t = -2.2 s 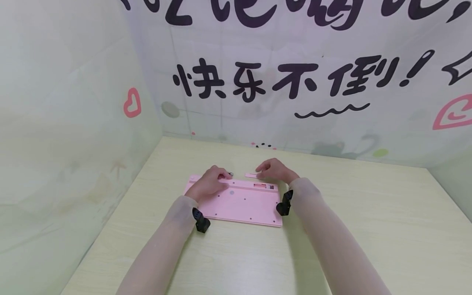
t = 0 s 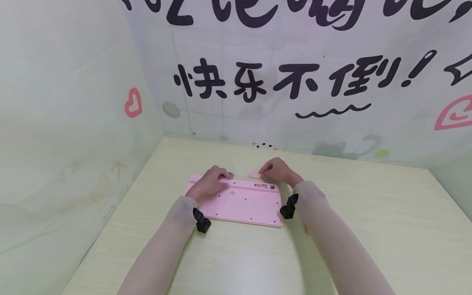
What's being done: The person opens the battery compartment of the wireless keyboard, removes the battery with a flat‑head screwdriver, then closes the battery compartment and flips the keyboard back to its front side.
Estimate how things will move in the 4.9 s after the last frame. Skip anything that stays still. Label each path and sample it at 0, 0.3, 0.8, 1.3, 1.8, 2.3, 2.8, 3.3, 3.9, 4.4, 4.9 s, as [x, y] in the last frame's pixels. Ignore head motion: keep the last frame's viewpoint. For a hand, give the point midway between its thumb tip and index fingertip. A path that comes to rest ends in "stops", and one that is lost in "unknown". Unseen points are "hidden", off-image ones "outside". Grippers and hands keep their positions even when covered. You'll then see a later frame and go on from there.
small pink battery cover: [254, 175] [256, 175] [258, 177] [261, 182] stops
right hand: [261, 176] [264, 176] [267, 178] [267, 182] [267, 185] [268, 186] [268, 185] [268, 185] [266, 183] stops

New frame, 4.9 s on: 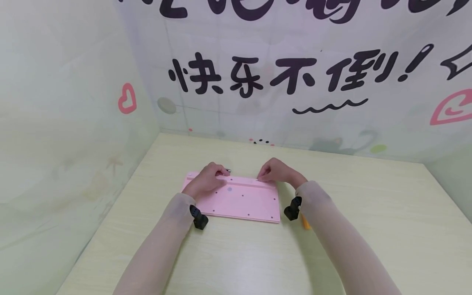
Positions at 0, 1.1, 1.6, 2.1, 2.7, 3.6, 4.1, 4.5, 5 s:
left hand: [228, 180] [228, 179] [220, 177] [204, 182] [190, 189] [188, 192] stops
right hand: [261, 180] [260, 180] [265, 181] [270, 191] [277, 199] stops

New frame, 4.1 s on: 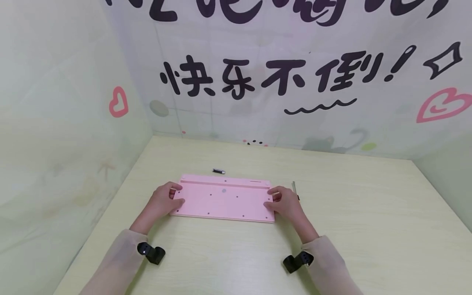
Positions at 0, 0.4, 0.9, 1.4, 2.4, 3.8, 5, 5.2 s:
pink wireless keyboard: [224, 198] [224, 198] [223, 198] [223, 198] [227, 191] [223, 183] [216, 175] [216, 175]
small pink battery cover: [254, 182] [254, 182] [254, 182] [253, 180] [260, 174] [254, 172] [248, 167] [247, 168]
left hand: [182, 195] [182, 196] [182, 195] [180, 195] [181, 185] [180, 171] [174, 152] [175, 151]
right hand: [268, 200] [269, 200] [268, 199] [268, 198] [274, 193] [267, 192] [255, 191] [249, 193]

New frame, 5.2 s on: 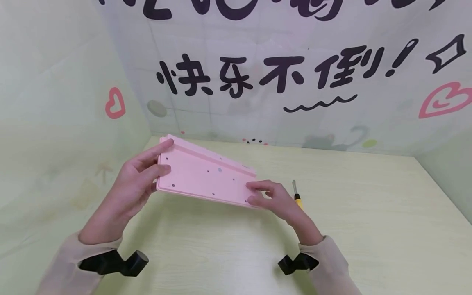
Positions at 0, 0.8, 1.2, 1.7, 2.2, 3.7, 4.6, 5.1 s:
pink wireless keyboard: [215, 175] [213, 179] [215, 175] [211, 169] [213, 162] [237, 156] [246, 149] [251, 147]
left hand: [171, 152] [175, 156] [181, 153] [191, 146] [203, 135] [238, 116] [220, 144] [207, 159]
right hand: [249, 193] [221, 205] [219, 199] [223, 192] [228, 185] [249, 173] [258, 164] [263, 161]

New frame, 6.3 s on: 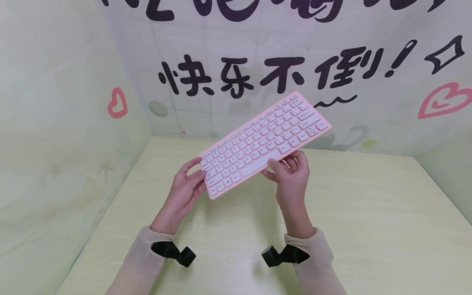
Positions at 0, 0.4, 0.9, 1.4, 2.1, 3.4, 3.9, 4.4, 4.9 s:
pink wireless keyboard: [260, 146] [257, 145] [247, 145] [239, 155] [229, 165] [228, 195] stops
left hand: [202, 165] [199, 165] [188, 162] [176, 162] [165, 164] [178, 182] [182, 183] stops
right hand: [277, 155] [272, 155] [271, 160] [289, 155] [300, 154] [280, 187] [277, 191] stops

